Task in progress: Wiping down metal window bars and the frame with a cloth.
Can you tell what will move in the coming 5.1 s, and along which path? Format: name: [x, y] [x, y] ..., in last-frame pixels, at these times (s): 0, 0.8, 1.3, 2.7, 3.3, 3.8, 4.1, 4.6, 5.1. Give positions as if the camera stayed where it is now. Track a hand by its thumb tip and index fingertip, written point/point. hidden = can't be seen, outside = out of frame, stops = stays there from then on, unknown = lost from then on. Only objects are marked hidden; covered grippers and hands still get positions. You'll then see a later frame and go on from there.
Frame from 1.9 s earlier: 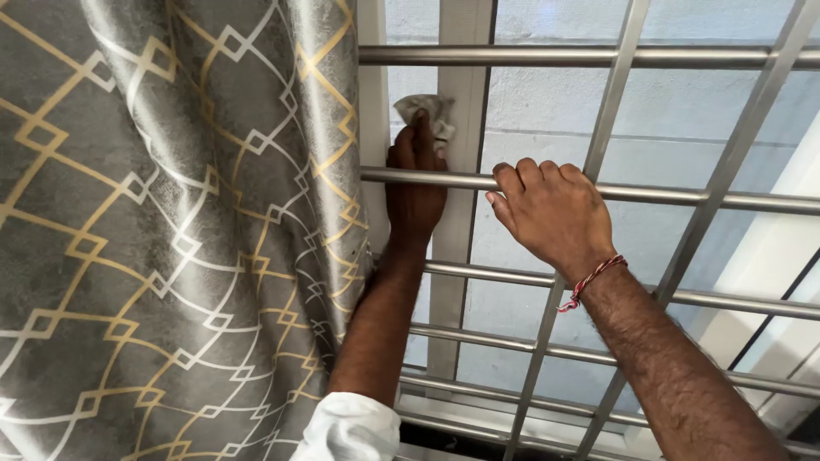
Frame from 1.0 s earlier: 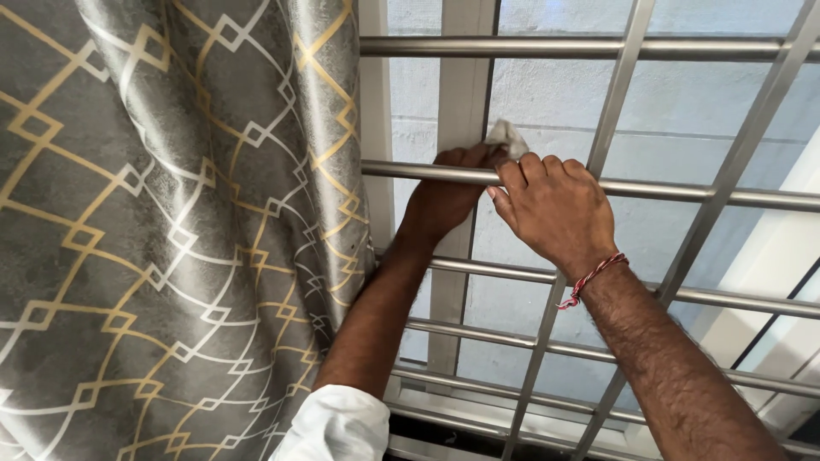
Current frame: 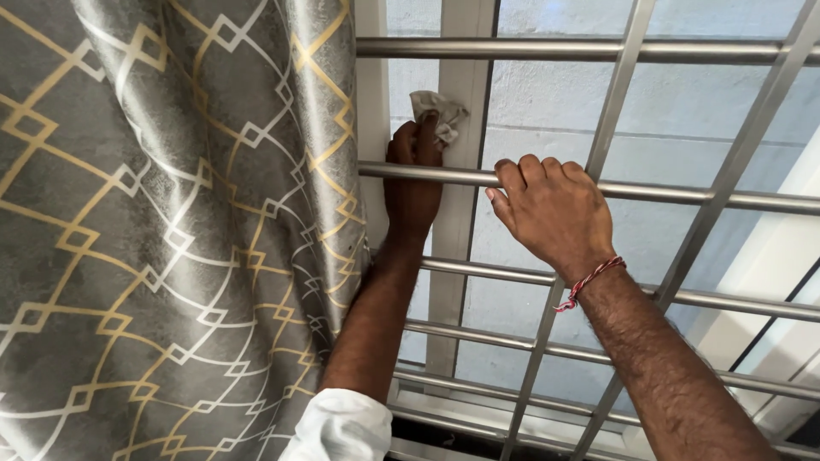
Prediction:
crumpled white cloth: [439, 113] [454, 120] [434, 119] [445, 118] [435, 122] [463, 128] [469, 128] [435, 118] [433, 111]
left hand: [434, 148]/[429, 116] [440, 151]/[436, 118] [440, 148]/[428, 121] [447, 149]/[432, 120] [443, 152]/[427, 121] [469, 166]/[468, 132] [453, 158]/[451, 124] [441, 148]/[428, 118] [455, 154]/[447, 123]

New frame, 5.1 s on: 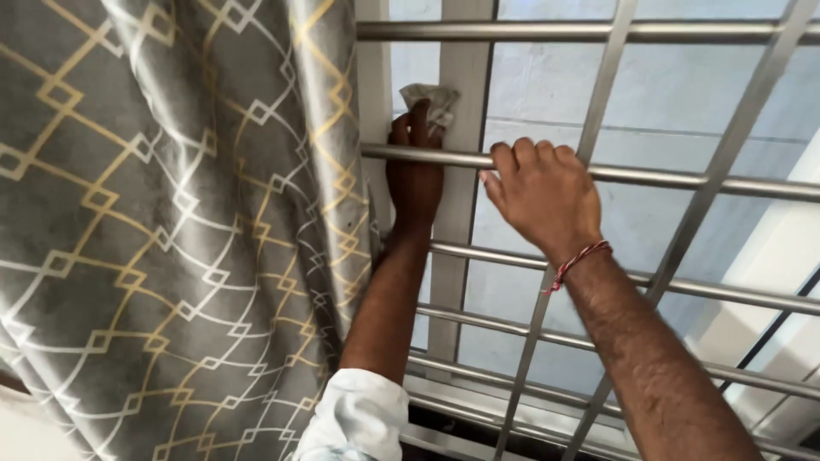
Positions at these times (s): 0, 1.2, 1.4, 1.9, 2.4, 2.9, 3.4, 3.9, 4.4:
crumpled white cloth: [430, 102] [491, 121] [466, 110] [467, 112] [503, 125] [500, 125] [465, 112] [432, 107] [506, 126]
left hand: [451, 144]/[443, 114] [482, 156]/[488, 124] [463, 145]/[457, 110] [472, 149]/[471, 123] [484, 159]/[492, 131] [479, 155]/[488, 127] [459, 141]/[449, 109] [448, 144]/[423, 105] [488, 161]/[495, 129]

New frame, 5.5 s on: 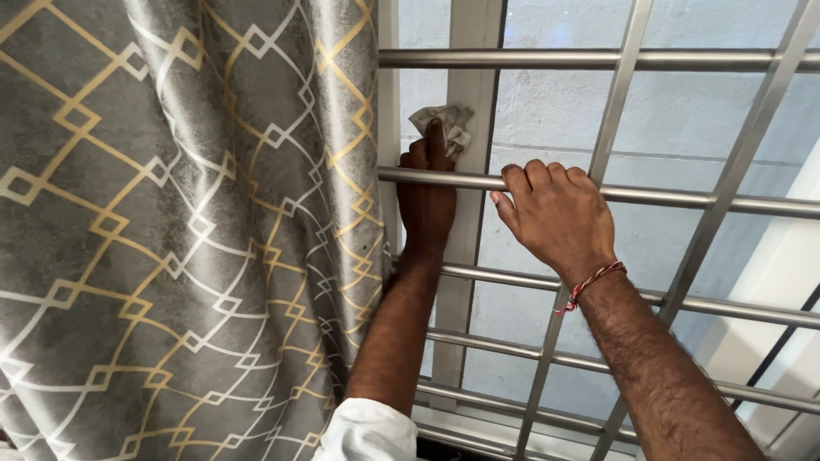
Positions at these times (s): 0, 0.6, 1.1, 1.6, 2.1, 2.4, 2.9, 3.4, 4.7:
crumpled white cloth: [443, 125] [436, 124] [507, 143] [502, 144] [448, 130] [516, 151] [441, 128] [480, 137] [515, 148]
left hand: [451, 163]/[434, 124] [447, 158]/[431, 122] [487, 179]/[501, 148] [477, 168]/[477, 140] [452, 165]/[439, 130] [496, 179]/[505, 159] [452, 160]/[432, 124] [480, 169]/[481, 135] [500, 189]/[510, 157]

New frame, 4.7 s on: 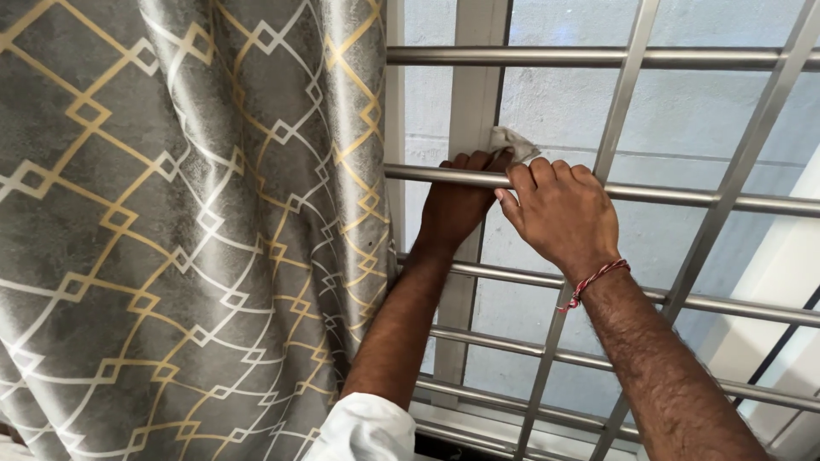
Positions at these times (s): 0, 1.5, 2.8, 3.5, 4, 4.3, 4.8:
crumpled white cloth: [512, 143] [521, 145] [516, 147] [512, 144] [448, 127] [522, 155] [461, 128]
left hand: [497, 184]/[508, 153] [505, 185]/[509, 164] [492, 177]/[497, 154] [486, 171]/[490, 138] [461, 158]/[438, 123] [506, 189]/[502, 179] [458, 162]/[446, 123]

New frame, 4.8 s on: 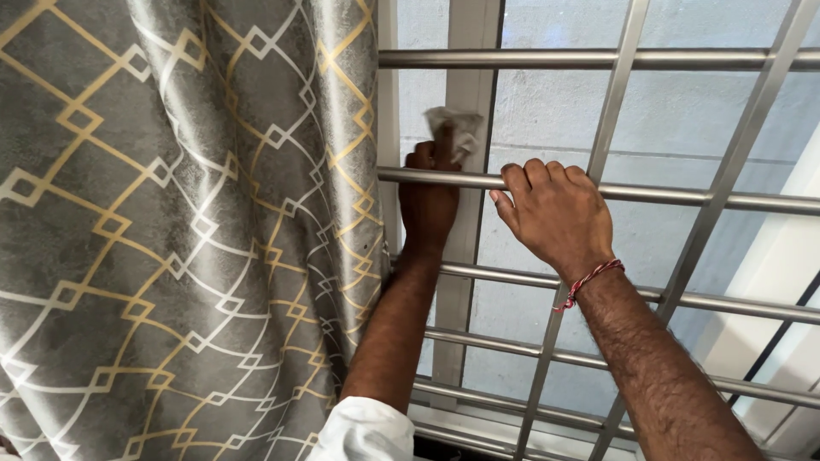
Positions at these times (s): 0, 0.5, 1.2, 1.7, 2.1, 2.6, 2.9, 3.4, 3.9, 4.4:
crumpled white cloth: [455, 128] [463, 132] [494, 143] [514, 150] [450, 131] [513, 149] [458, 131] [492, 143] [515, 149] [457, 130]
left hand: [453, 163]/[440, 124] [464, 170]/[458, 150] [481, 178]/[485, 147] [494, 187]/[498, 168] [456, 166]/[440, 128] [495, 188]/[497, 169] [458, 167]/[446, 130] [480, 175]/[487, 142] [491, 179]/[497, 149] [456, 167]/[446, 129]

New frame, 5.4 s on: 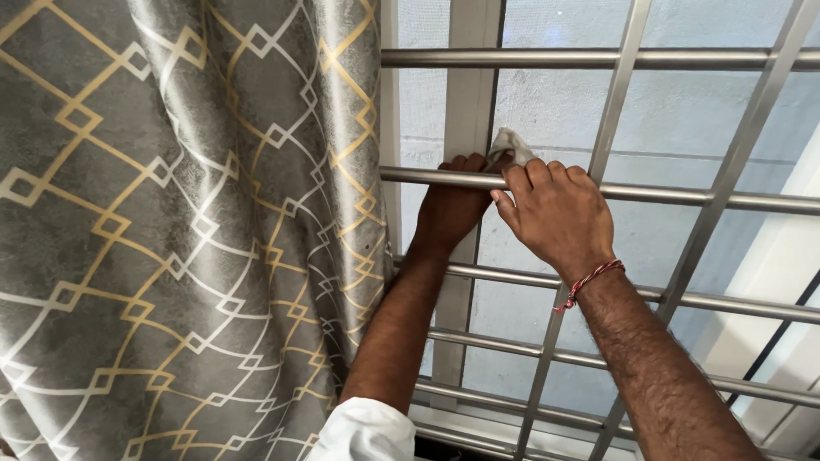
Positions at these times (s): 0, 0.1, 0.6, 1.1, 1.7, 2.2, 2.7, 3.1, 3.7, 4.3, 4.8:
crumpled white cloth: [510, 145] [508, 143] [497, 140] [444, 125] [476, 132] [539, 154] [551, 150] [534, 149] [522, 147] [511, 140] [538, 119]
left hand: [493, 185]/[499, 166] [491, 183]/[503, 150] [476, 172]/[469, 152] [451, 159]/[435, 123] [477, 170]/[478, 145] [521, 195]/[513, 182] [541, 188]/[548, 148] [530, 175]/[534, 137] [494, 226]/[485, 218] [500, 177]/[490, 185] [504, 179]/[493, 186]
right hand: [495, 195]/[524, 182] [495, 195]/[523, 180] [498, 194]/[522, 177] [496, 194]/[521, 179] [499, 197]/[523, 182] [495, 195]/[519, 172] [494, 209]/[501, 181] [574, 163]/[568, 141] [551, 140]/[554, 138] [534, 141]/[539, 134] [552, 134]/[561, 125]

